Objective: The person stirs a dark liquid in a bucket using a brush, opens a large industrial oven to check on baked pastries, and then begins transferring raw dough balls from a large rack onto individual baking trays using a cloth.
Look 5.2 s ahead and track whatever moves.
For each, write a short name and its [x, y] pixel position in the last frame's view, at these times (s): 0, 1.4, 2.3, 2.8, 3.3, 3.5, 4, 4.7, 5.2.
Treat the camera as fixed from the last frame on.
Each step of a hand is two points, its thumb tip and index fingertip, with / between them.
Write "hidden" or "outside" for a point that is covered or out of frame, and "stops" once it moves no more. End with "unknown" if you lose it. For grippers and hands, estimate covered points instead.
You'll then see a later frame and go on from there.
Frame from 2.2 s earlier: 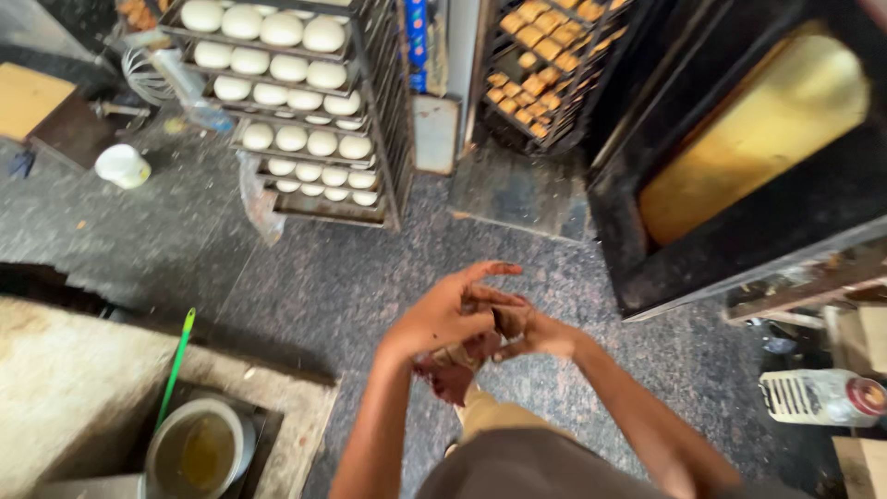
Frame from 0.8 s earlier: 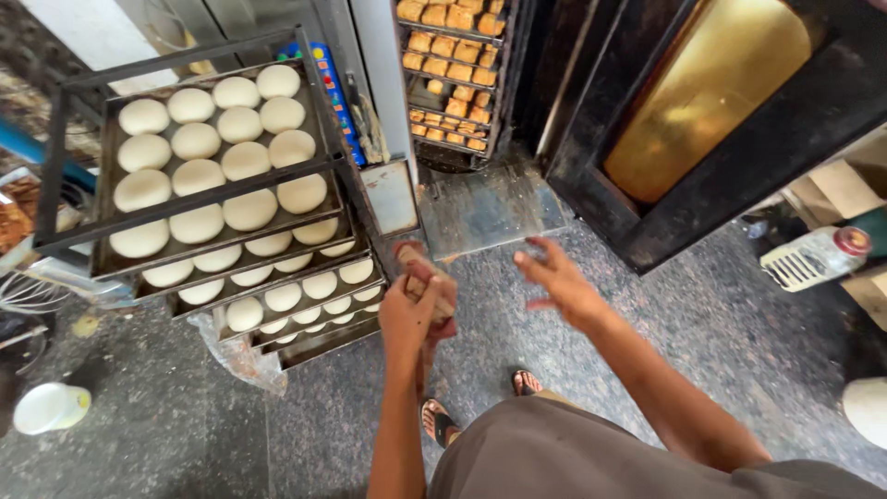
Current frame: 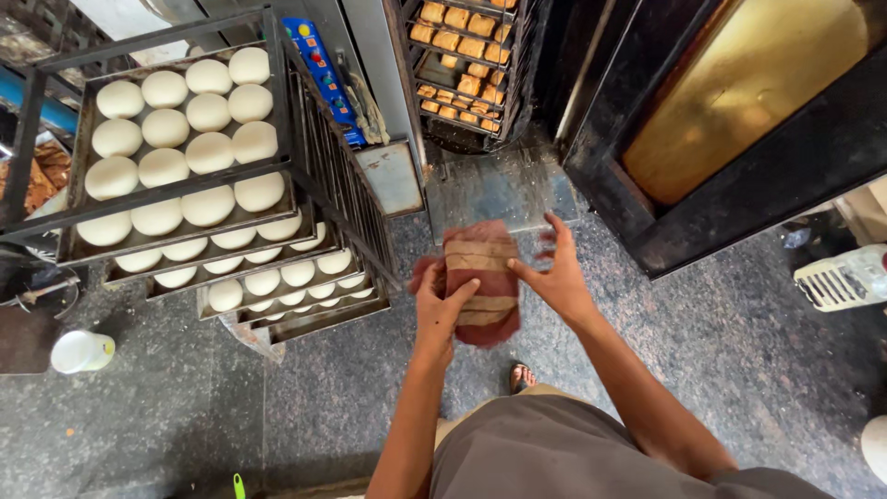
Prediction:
maroon and beige striped cloth: [480, 281] [461, 144] [449, 188] [469, 165] [512, 124] [523, 101] [561, 46] [560, 24] [550, 21]
metal rack with trays of baked pastries: [467, 67] [467, 67] [467, 67] [467, 67] [467, 67] [467, 67] [467, 67] [473, 6] [469, 8]
left hand: [476, 282]/[458, 258] [396, 146]/[393, 147] unknown
right hand: [513, 264]/[540, 221] [471, 148]/[471, 128] [454, 189]/[451, 180] [476, 170]/[476, 161] [516, 130]/[523, 110] [533, 104]/[539, 87] [561, 40]/[565, 35] outside/[561, 3] outside

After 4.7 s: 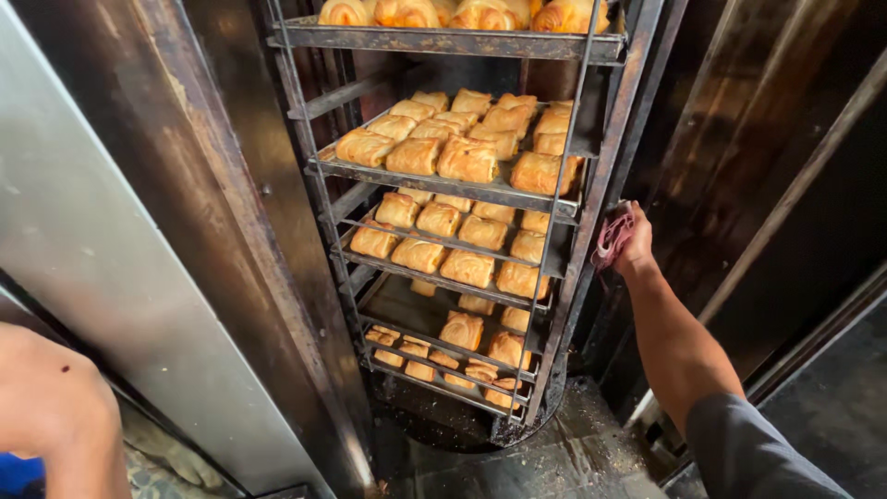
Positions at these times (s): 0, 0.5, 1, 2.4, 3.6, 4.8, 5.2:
maroon and beige striped cloth: [614, 236] [594, 232] [595, 230] [547, 270] [533, 284] [421, 256] [417, 249]
metal rack with trays of baked pastries: [457, 201] [453, 207] [468, 195] [439, 213] [434, 244] [486, 216] [484, 202]
left hand: [16, 333]/[43, 361] outside outside outside outside outside outside
right hand: [634, 195]/[611, 204] [620, 197]/[594, 199] [618, 189]/[591, 200] [585, 252]/[555, 258] [570, 263]/[546, 264] [349, 259]/[333, 219] [346, 251]/[335, 212]

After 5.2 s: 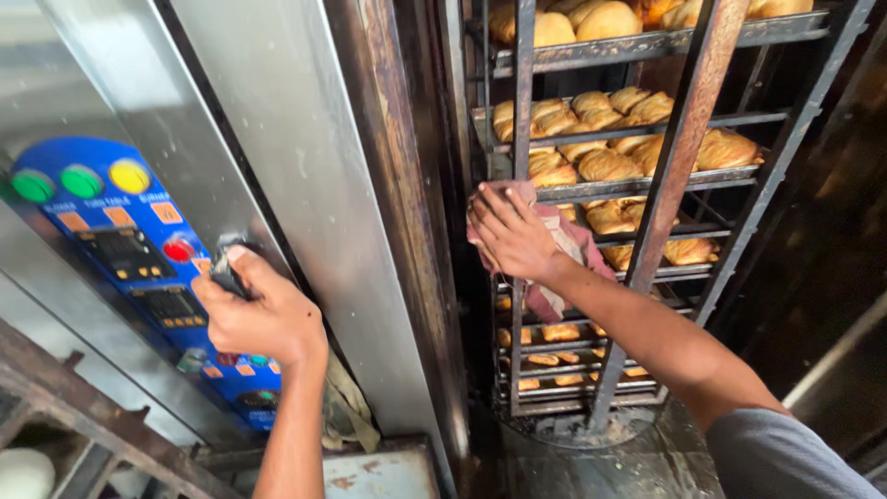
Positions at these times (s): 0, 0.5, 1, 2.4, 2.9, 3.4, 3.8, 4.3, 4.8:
maroon and beige striped cloth: [543, 243] [544, 245] [529, 245] [645, 312] [616, 231] [575, 228] [561, 221] [517, 218] [509, 215]
metal rack with trays of baked pastries: [617, 201] [626, 201] [623, 212] [648, 207] [630, 189] [621, 184] [625, 171] [626, 177] [607, 190]
left hand: [232, 249]/[211, 259] [225, 250]/[238, 280] [225, 252]/[233, 280] [225, 263]/[228, 285] [192, 268]/[193, 278] [182, 274]/[203, 275] [195, 256]/[221, 278] [193, 261]/[226, 285] [206, 262]/[242, 289]
right hand: [478, 242]/[472, 208] [472, 234]/[470, 204] [465, 233]/[462, 203] [713, 227]/[697, 204] [602, 247]/[633, 206] [553, 242]/[577, 206] [534, 226]/[554, 193] [491, 218]/[502, 189] [484, 215]/[497, 184]

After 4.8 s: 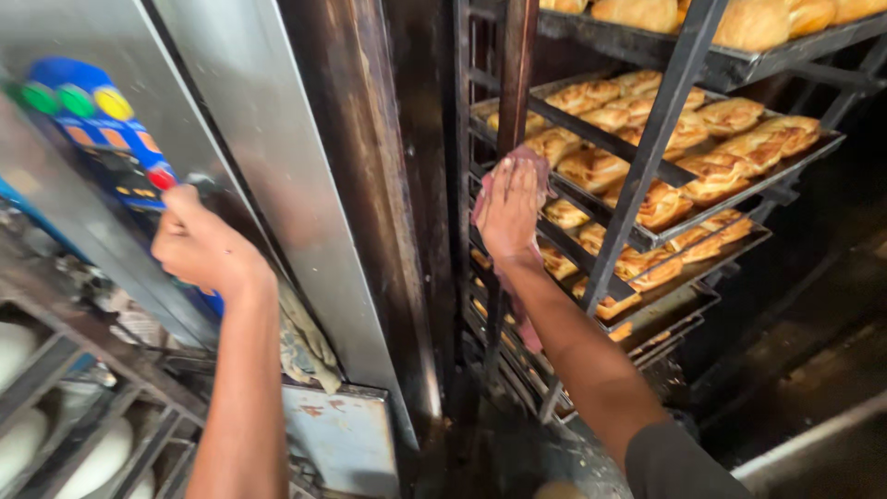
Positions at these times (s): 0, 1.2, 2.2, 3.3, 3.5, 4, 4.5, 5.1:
maroon and beige striped cloth: [513, 194] [586, 271] [571, 255] [564, 246] [564, 254] [555, 308] [552, 304] [548, 296]
metal rack with trays of baked pastries: [624, 187] [601, 244] [592, 240] [596, 217] [592, 248] [601, 247] [580, 274] [609, 246]
left hand: [178, 191]/[214, 221] [186, 177]/[212, 201] [187, 185]/[194, 189] [185, 185]/[194, 195] [191, 181]/[214, 201] [177, 181]/[203, 202] [188, 187]/[204, 203] [174, 184]/[198, 225]
right hand: [488, 189]/[506, 159] [548, 234]/[562, 192] [545, 208]/[524, 165] [523, 216]/[516, 162] [525, 219]/[517, 164] [518, 292]/[498, 263] [512, 298]/[498, 262] [507, 294]/[494, 257]

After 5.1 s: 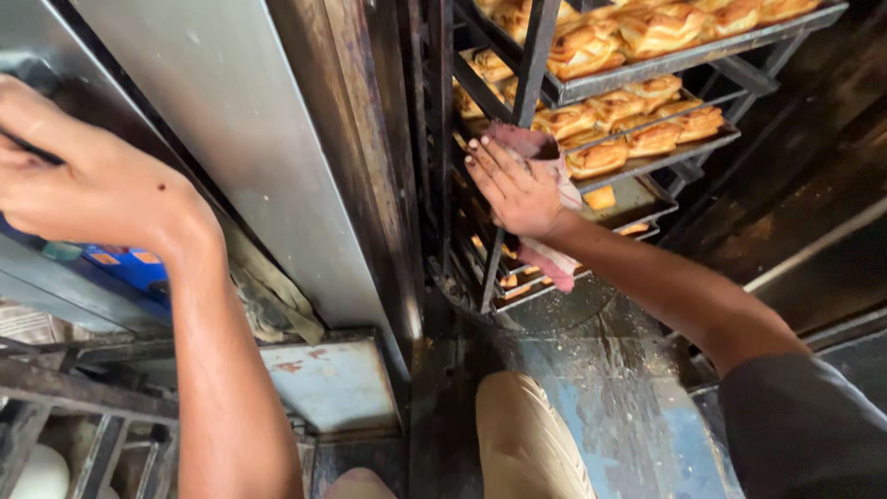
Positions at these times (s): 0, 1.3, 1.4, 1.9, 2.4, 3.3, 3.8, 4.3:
maroon and beige striped cloth: [538, 194] [509, 188] [508, 186] [494, 188] [508, 197] [492, 181] [490, 185] [594, 208]
metal rack with trays of baked pastries: [603, 125] [634, 97] [635, 89] [646, 100] [663, 101] [602, 105] [636, 126] [628, 85]
left hand: outside/[61, 162] outside/[67, 145] [1, 108]/[67, 158] outside/[56, 117] [1, 79]/[59, 109] outside/[72, 131] [6, 79]/[66, 123] unknown
right hand: [490, 199]/[473, 159] [455, 178]/[447, 132] [453, 175]/[445, 129] [446, 172]/[430, 135] [463, 203]/[440, 179] [438, 174]/[426, 147] [452, 180]/[446, 147] [572, 150]/[579, 130]

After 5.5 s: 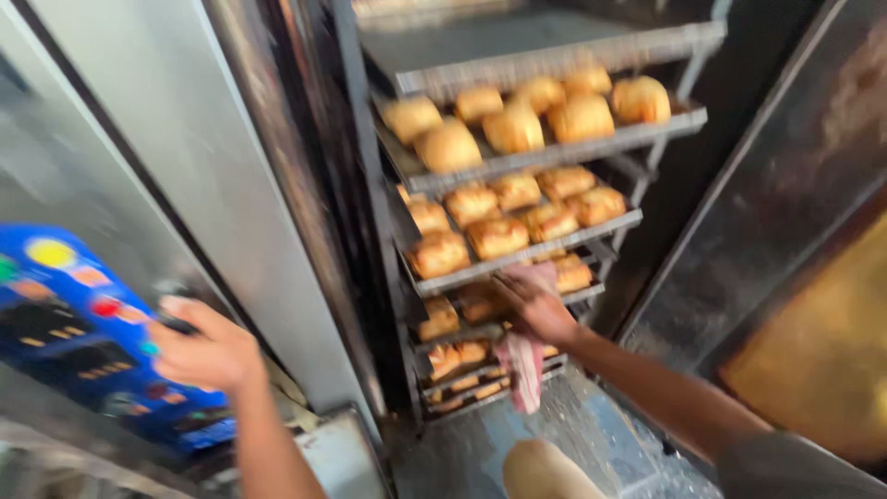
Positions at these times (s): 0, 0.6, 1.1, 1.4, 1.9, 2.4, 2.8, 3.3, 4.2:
maroon and beige striped cloth: [527, 333] [802, 247] outside [650, 33] [723, 118] outside outside hidden outside
metal rack with trays of baked pastries: [513, 222] [548, 222] [561, 197] [563, 215] [603, 267] [707, 326] [829, 402] outside outside
left hand: [166, 298]/[161, 314] [389, 459]/[400, 468] outside outside outside outside unknown
right hand: [511, 321]/[495, 277] [865, 102]/[855, 108] outside [593, 44]/outside [661, 106]/[651, 55] outside/[861, 143] outside unknown

